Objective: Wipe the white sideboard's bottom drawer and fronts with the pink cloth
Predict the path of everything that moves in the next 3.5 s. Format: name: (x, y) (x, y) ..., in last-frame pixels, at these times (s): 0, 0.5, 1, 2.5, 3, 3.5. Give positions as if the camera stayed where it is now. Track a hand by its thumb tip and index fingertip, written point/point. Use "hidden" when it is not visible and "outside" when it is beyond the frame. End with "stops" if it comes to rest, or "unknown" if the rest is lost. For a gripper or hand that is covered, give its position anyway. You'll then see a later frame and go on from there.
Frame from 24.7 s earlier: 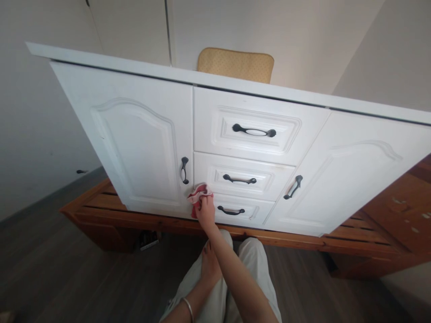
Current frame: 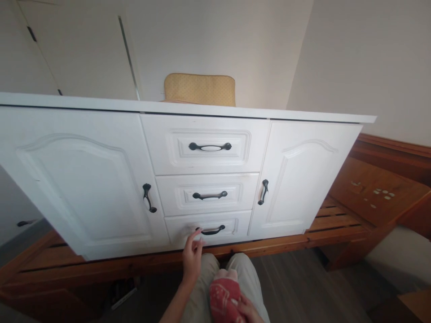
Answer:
pink cloth: (225, 298) (263, 252) (170, 232) (210, 191) stops
left hand: (200, 241)/(202, 235) (203, 289)/(197, 272) (203, 292)/(201, 273) (204, 290)/(196, 269) stops
right hand: (235, 301)/(225, 288) (265, 252)/(270, 252) (164, 243)/(160, 235) (205, 200)/(203, 196) (204, 199)/(205, 193) (204, 199)/(205, 191)

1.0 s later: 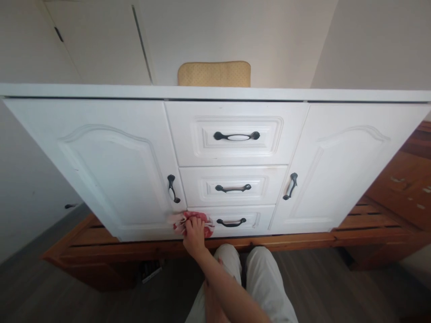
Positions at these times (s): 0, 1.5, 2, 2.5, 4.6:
pink cloth: (193, 222) (235, 184) (235, 184) (235, 183) (246, 299)
left hand: (225, 281)/(222, 263) (227, 279)/(219, 259) (227, 278)/(219, 259) (228, 280)/(219, 260) (236, 231)/(237, 223)
right hand: (187, 232)/(184, 225) (229, 194)/(227, 189) (228, 192)/(228, 186) (228, 193)/(228, 184) (253, 301)/(245, 284)

